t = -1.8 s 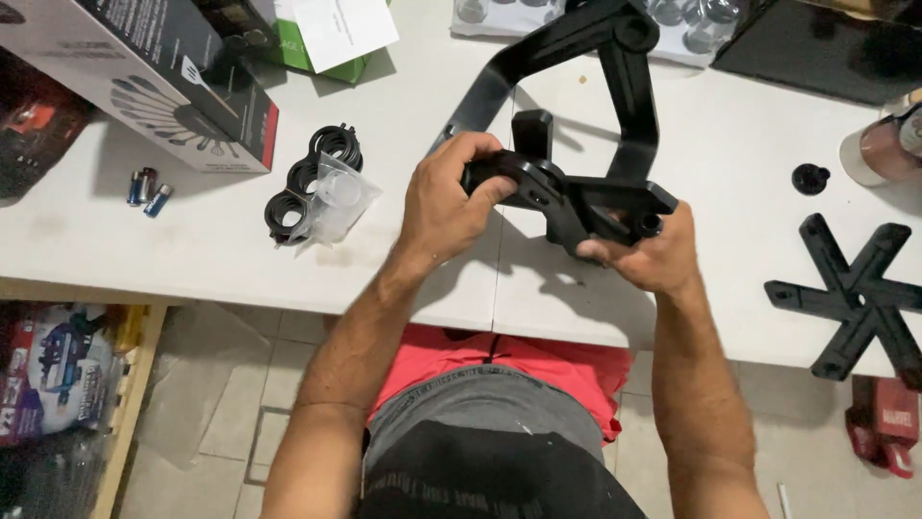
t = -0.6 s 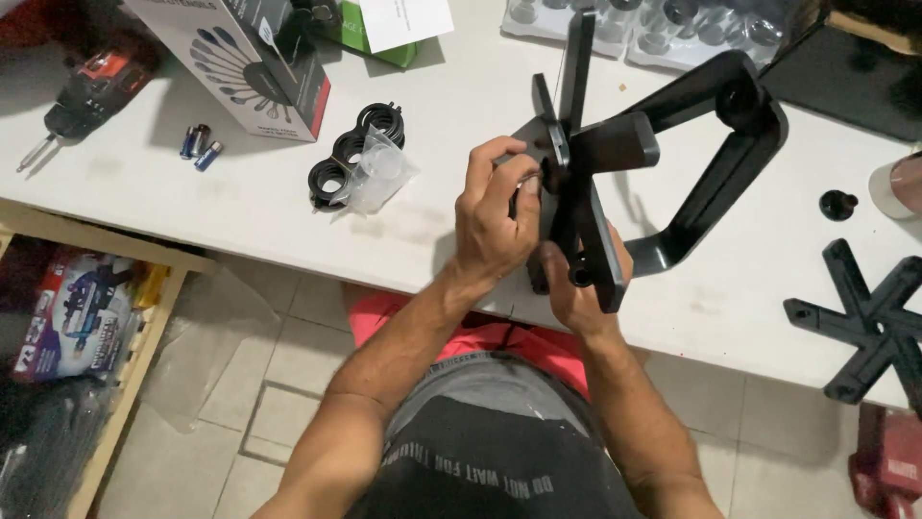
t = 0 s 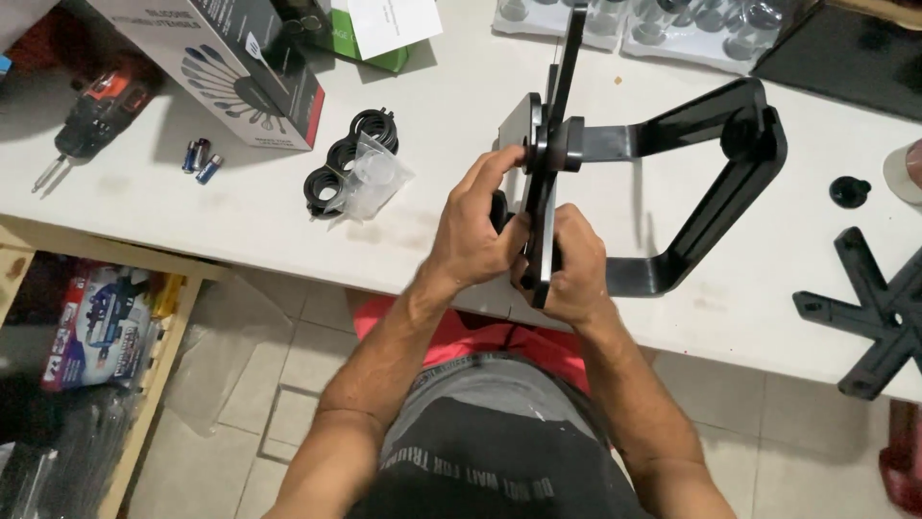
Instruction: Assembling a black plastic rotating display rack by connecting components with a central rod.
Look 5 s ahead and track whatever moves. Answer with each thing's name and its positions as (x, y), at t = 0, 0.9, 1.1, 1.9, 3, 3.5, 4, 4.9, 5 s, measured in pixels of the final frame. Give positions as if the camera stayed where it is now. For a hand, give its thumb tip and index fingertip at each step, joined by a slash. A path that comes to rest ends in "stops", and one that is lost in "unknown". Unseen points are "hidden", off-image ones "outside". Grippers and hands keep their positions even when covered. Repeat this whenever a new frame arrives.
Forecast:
black six-armed star wheel: (553, 150) (571, 182) (550, 180) (542, 162) (623, 132) (635, 143) (608, 169) (448, 235) (457, 238)
black threaded rod: (565, 268) (571, 262) (579, 257) (561, 203) (633, 199) (659, 220) (657, 233) (569, 281) (572, 275)
black U-shaped stand frame: (641, 267) (645, 281) (638, 288) (622, 285) (580, 268) stops
black U-shaped stand frame: (627, 140) (633, 147) (619, 146) (617, 152) (595, 117) (608, 110) stops
round black end cap: (498, 211) (506, 205) (504, 205) (504, 202) (490, 242) (454, 236) hidden hidden hidden
left hand: (526, 213)/(527, 150) (554, 230)/(524, 168) (539, 221)/(514, 172) (558, 212)/(516, 154) (527, 240)/(503, 209) (475, 236)/(460, 224) (489, 228)/(475, 196) (443, 294)/(523, 247) (458, 307)/(518, 267)
right hand: (518, 250)/(534, 248) (516, 275)/(523, 226) (519, 264)/(525, 214) (538, 225)/(547, 182) (619, 189)/(627, 161) (627, 208)/(658, 183) (611, 225)/(655, 194) (574, 301)/(559, 262) (580, 292)/(566, 263)

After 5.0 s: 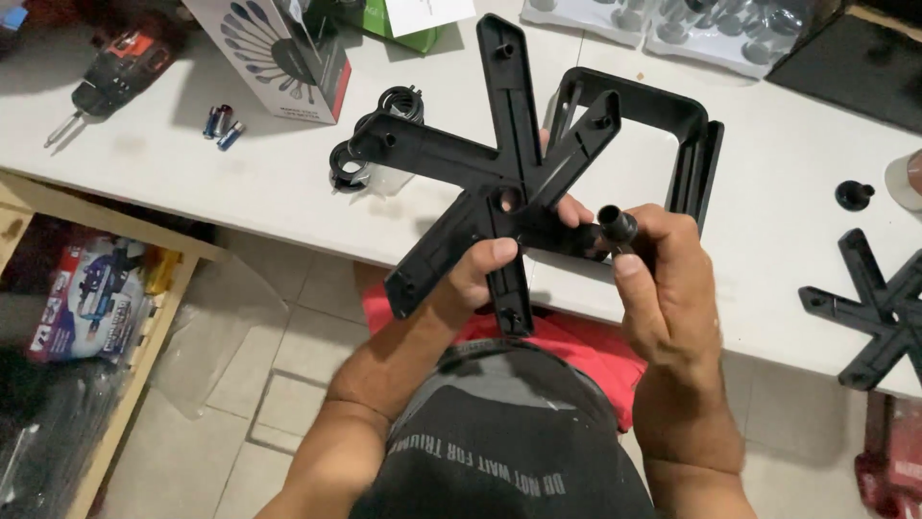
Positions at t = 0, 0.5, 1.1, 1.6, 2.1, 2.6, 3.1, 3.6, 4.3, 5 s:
black six-armed star wheel: (507, 199) (546, 247) (558, 253) (556, 257) (599, 257) (628, 268) (682, 255) (699, 252) (662, 168) (641, 199)
black threaded rod: (622, 236) (684, 290) (686, 294) (710, 309) (671, 287) (690, 294) (738, 273) (757, 275) (737, 207) (738, 188)
black U-shaped stand frame: (605, 254) (605, 254) (605, 254) (605, 254) (605, 254) (605, 254) (605, 254) (600, 243) (610, 243) (619, 236)
left hand: (507, 265)/(563, 231) (564, 294)/(577, 246) (585, 315)/(567, 173) (600, 317)/(595, 256) (629, 345)/(606, 198) (608, 329)/(634, 219) (511, 195)/(557, 168) (578, 130)/(573, 95) (586, 108)/(593, 60) (564, 183)/(568, 98)
right hand: (631, 252)/(615, 226) (616, 249)/(598, 253) (605, 277)/(607, 257) (599, 267)/(608, 245) (621, 298)/(623, 284) (635, 282)/(643, 285) (709, 266)/(708, 263) (713, 264)/(719, 250) (682, 188)/(683, 159) (658, 222)/(665, 235)

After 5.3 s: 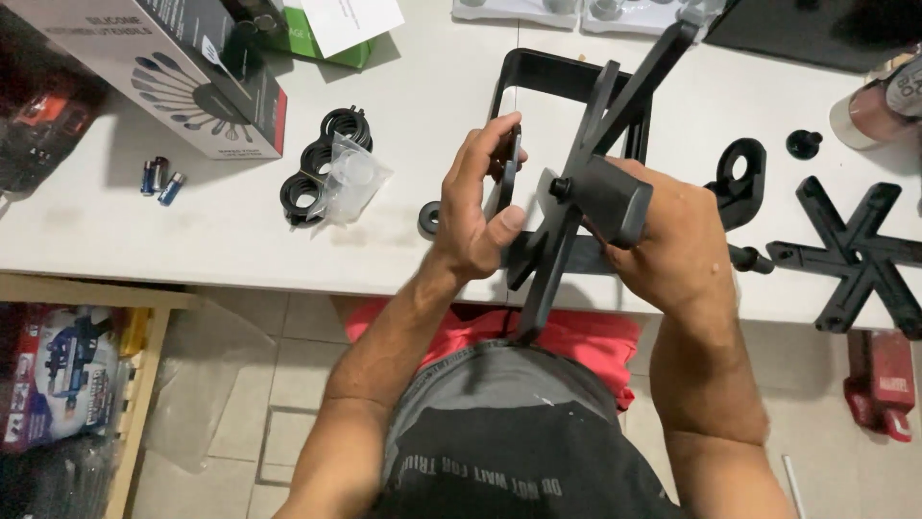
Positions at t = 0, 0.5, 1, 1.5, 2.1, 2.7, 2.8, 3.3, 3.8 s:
black six-armed star wheel: (576, 187) (550, 175) (556, 171) (557, 171) (609, 161) (621, 132) (623, 128) (621, 114) (627, 110)
black threaded rod: (663, 225) (655, 210) (654, 192) (651, 179) (684, 171) (701, 145) (700, 141) hidden hidden
black U-shaped stand frame: (591, 255) (580, 260) (590, 256) (595, 252) (627, 227) (634, 208) (633, 207) (619, 201) (615, 197)
black U-shaped stand frame: (573, 76) (573, 76) (573, 76) (573, 76) (573, 76) (524, 21) (535, 15) (660, 77) (661, 85)
left hand: (519, 217)/(513, 117) (515, 241)/(514, 134) (533, 253)/(527, 147) (538, 246)/(531, 156) (469, 156)/(494, 151) (528, 114)/(538, 100) (528, 107)/(554, 85) (565, 112)/(579, 70) (572, 123)/(570, 95)
right hand: (592, 212)/(588, 175) (584, 191)/(566, 164) (588, 197)/(566, 167) (525, 309)/(549, 177) (571, 200)/(606, 177) (581, 180)/(606, 162) (581, 174)/(616, 157) (572, 161)/(592, 120) (586, 145)/(608, 144)

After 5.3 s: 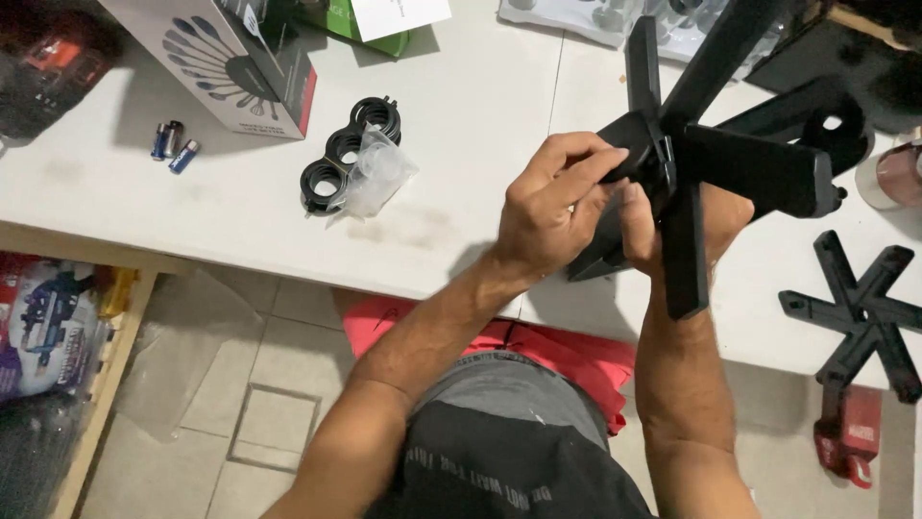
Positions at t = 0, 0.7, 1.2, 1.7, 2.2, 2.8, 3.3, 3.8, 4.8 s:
black six-armed star wheel: (677, 153) (669, 149) (658, 145) (665, 145) (650, 146) (643, 144) (639, 143) (628, 144) (647, 148)
black threaded rod: (749, 180) (753, 174) (726, 199) (732, 188) (760, 175) (755, 170) (744, 173) (741, 177) (760, 173)
black U-shaped stand frame: (670, 242) (675, 245) (666, 275) (670, 276) (665, 276) (660, 274) (658, 273) (655, 278) (670, 284)
black U-shaped stand frame: (713, 133) (713, 132) (715, 141) (720, 144) (715, 144) (711, 139) (706, 136) (713, 152) (738, 161)
round black end cap: (612, 170) (628, 150) (622, 146) (629, 145) (617, 147) (614, 146) (611, 145) (607, 144) (626, 153)
left hand: (620, 173)/(624, 155) (619, 174)/(626, 150) (611, 172)/(614, 148) (615, 172)/(621, 148) (608, 175)/(611, 154) (603, 178)/(605, 151) (602, 172)/(603, 148) (591, 169)/(595, 145) (610, 183)/(616, 159)
right hand: (632, 182)/(659, 175) (595, 179)/(674, 129) (683, 180)/(680, 179) (688, 176)/(679, 161) (700, 171)/(700, 169) (703, 178)/(683, 154) (684, 173)/(686, 176) (680, 183)/(662, 164) (642, 184)/(658, 196)

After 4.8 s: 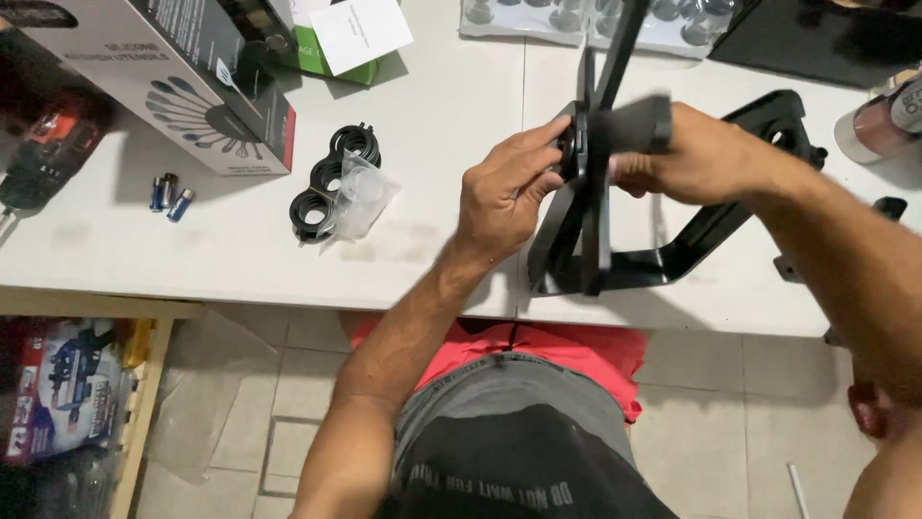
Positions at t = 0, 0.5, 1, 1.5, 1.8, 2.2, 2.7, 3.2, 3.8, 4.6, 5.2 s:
black six-armed star wheel: (598, 141) (603, 145) (601, 136) (595, 144) (604, 147) (602, 135) (600, 137) (609, 138) (592, 14) (682, 22) (681, 17)
black threaded rod: (706, 150) (706, 152) (703, 150) (705, 155) (711, 156) (705, 152) (709, 153) (709, 153) (593, 129) (571, 107) (583, 106)
black U-shaped stand frame: (637, 267) (639, 260) (637, 254) (634, 266) (640, 266) (639, 260) (640, 261) (645, 259) (536, 220) (553, 147) (531, 149)
black U-shaped stand frame: (677, 141) (681, 131) (681, 127) (680, 136) (689, 137) (684, 130) (689, 132) (671, 154) (614, 139) (642, 182) (634, 177)
left hand: (561, 178)/(567, 155) (567, 172)/(573, 155) (564, 166)/(566, 152) (558, 172)/(566, 150) (565, 173)/(573, 154) (573, 171)/(577, 147) (571, 170)/(575, 143) (579, 229)/(543, 161) (526, 109)/(510, 58) (561, 138)/(561, 105) (557, 137)/(558, 112)
right hand: (598, 175)/(617, 185) (606, 144)/(651, 174) (631, 145)/(622, 143) (642, 164)/(636, 157) (610, 147)/(622, 174) (626, 150)/(622, 130) (617, 152)/(642, 160) outside/(858, 69) (638, 224)/(655, 207) (633, 246)/(623, 224) (627, 227)/(622, 221)

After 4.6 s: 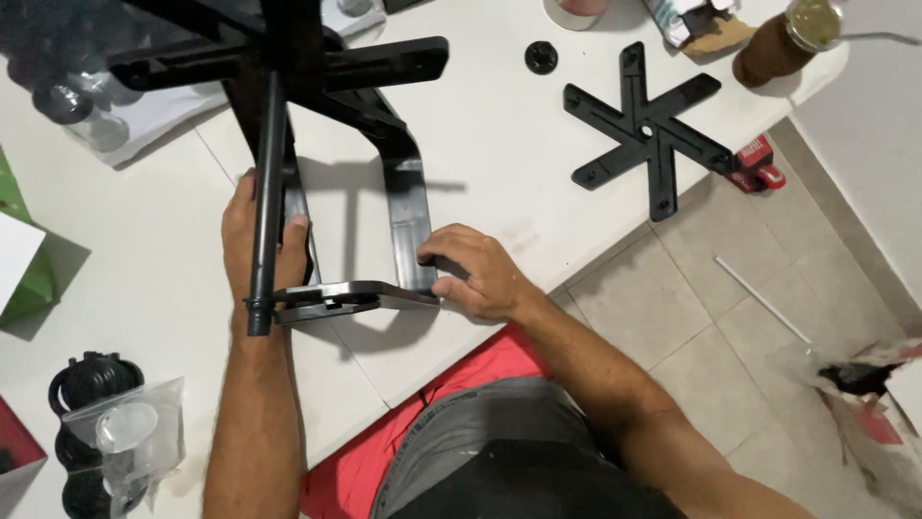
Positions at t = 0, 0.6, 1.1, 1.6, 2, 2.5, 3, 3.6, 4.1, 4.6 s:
black six-armed star wheel: (281, 61) (275, 56) (266, 58) (200, 155) (16, 380) (91, 243) (135, 189) (42, 408) (42, 408) (278, 244)
black six-armed star wheel: (647, 131) (647, 131) (636, 132) (686, 157) (669, 142) (541, 88) (495, 97) (331, 226) outside (182, 276)
black threaded rod: (268, 195) (283, 180) (318, 161) (288, 210) (191, 336) (234, 282) (255, 268) (246, 266) (239, 264) (248, 279)
black U-shaped stand frame: (295, 231) (276, 245) (291, 263) (253, 300) (217, 352) stops
black U-shaped stand frame: (406, 202) (396, 200) (382, 178) (349, 219) (325, 309) stops
left hand: (301, 208)/(276, 173) (300, 204)/(279, 182) (287, 232)/(264, 201) (230, 254)/(237, 225) (203, 444)/(237, 291) (248, 349)/(257, 282) (220, 315)/(228, 230) (260, 325)/(192, 275) outside (76, 379)/(166, 344)
right hand: (432, 286)/(417, 255) (417, 269)/(413, 255) (617, 200)/(665, 182) (738, 209)/(752, 206) (733, 241)/(702, 241) (576, 174)/(564, 92) (539, 160)/(509, 71) (467, 181)/(403, 211) (338, 403)/(315, 350) (253, 227)/(291, 240)

